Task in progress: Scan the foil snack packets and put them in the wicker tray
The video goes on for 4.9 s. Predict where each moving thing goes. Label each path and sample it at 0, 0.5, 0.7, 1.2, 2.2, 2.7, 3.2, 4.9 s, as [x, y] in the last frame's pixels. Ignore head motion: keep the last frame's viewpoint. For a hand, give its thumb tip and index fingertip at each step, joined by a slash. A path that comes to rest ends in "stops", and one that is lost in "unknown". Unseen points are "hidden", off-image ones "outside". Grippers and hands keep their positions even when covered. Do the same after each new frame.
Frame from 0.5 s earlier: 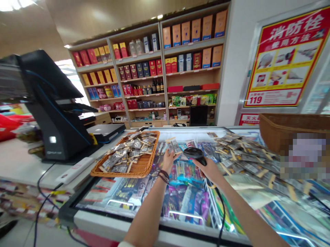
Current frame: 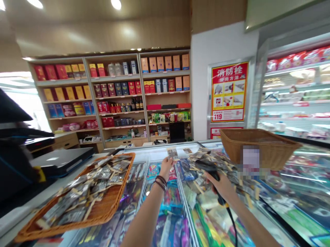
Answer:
black handheld barcode scanner: [209, 170] [212, 172] [194, 170] [158, 173] [157, 177] [169, 173] [164, 176] [194, 166]
foil snack packet: [172, 154] [187, 153] hidden hidden hidden hidden hidden hidden
foil snack packet: hidden hidden hidden hidden [128, 171] [155, 172] [153, 172] hidden
left hand: [174, 156]/[173, 158] [185, 160]/[184, 156] [166, 163]/[165, 160] [112, 177]/[112, 172] [129, 175]/[124, 177] [156, 175]/[151, 172] [154, 178]/[149, 177] [173, 173]/[172, 163]
right hand: [204, 172]/[209, 181] [207, 175]/[211, 183] [190, 173]/[195, 180] [151, 177]/[158, 182] [150, 181]/[156, 185] [162, 176]/[168, 182] [157, 179]/[164, 188] [187, 168]/[192, 175]

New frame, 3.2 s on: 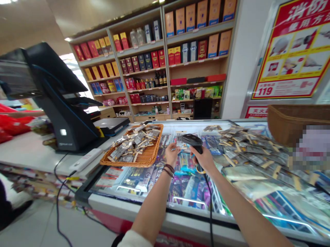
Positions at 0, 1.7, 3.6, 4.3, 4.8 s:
black handheld barcode scanner: [194, 143] [229, 138] [195, 143] [192, 145] [219, 143]
left hand: [182, 145]/[177, 144] [200, 144]/[200, 136] [175, 147]/[173, 147] [174, 148]/[171, 147] [181, 143]/[177, 144]
right hand: [188, 145]/[193, 153] [221, 139]/[225, 147] [189, 145]/[193, 153] [186, 148]/[191, 157] [212, 143]/[216, 152]

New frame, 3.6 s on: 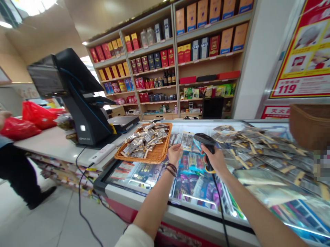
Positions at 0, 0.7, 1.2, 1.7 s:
black handheld barcode scanner: [206, 143] [203, 145] [231, 143] [273, 148]
foil snack packet: [187, 141] [186, 142] [192, 141] [210, 137]
left hand: [184, 146]/[182, 146] [183, 147]/[181, 146] [190, 142]/[186, 143] [214, 147]/[218, 141]
right hand: [200, 144]/[204, 152] [197, 147]/[202, 156] [224, 144]/[228, 153] [263, 147]/[267, 157]

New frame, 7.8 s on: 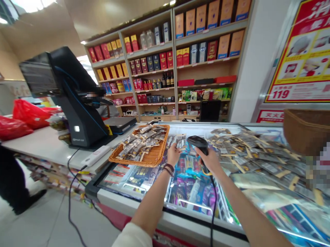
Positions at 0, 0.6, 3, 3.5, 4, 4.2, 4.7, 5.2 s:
black handheld barcode scanner: [199, 145] [195, 147] [187, 143] [198, 143] [195, 145] [195, 146] [198, 144] [256, 148]
foil snack packet: hidden hidden hidden [172, 134] [176, 140] [178, 143] [179, 142] [211, 131]
left hand: [181, 147]/[179, 146] [180, 147]/[177, 146] [152, 149]/[146, 150] [173, 140]/[170, 134] unknown
right hand: [193, 146]/[198, 155] [189, 148]/[194, 157] [182, 146]/[186, 150] [192, 145]/[195, 152] [190, 148]/[195, 156] [189, 148]/[194, 157] [193, 146]/[197, 156] [248, 149]/[251, 160]

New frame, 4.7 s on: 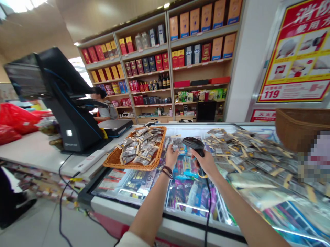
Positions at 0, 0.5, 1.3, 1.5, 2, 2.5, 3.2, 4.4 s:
black handheld barcode scanner: [195, 146] [251, 148] [203, 140] [189, 141] [181, 146] [181, 147] [194, 145] [193, 152]
foil snack packet: [176, 144] [207, 132] hidden hidden hidden hidden hidden hidden
foil snack packet: hidden hidden hidden hidden hidden hidden [164, 130] [171, 143]
left hand: [179, 149]/[176, 145] [209, 133]/[205, 131] unknown
right hand: [189, 149]/[194, 158] [243, 150]/[246, 160] [197, 142]/[201, 149] [184, 143]/[188, 150] [176, 149]/[181, 155] [177, 150]/[182, 156] [189, 147]/[193, 154] [189, 156]/[193, 162]

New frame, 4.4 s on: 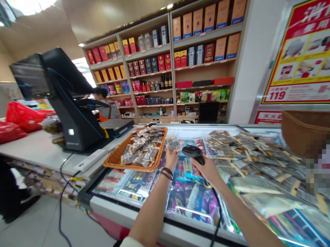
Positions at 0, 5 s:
black handheld barcode scanner: [194, 154] [269, 151]
right hand: [190, 158]/[194, 165] [258, 151]/[263, 161]

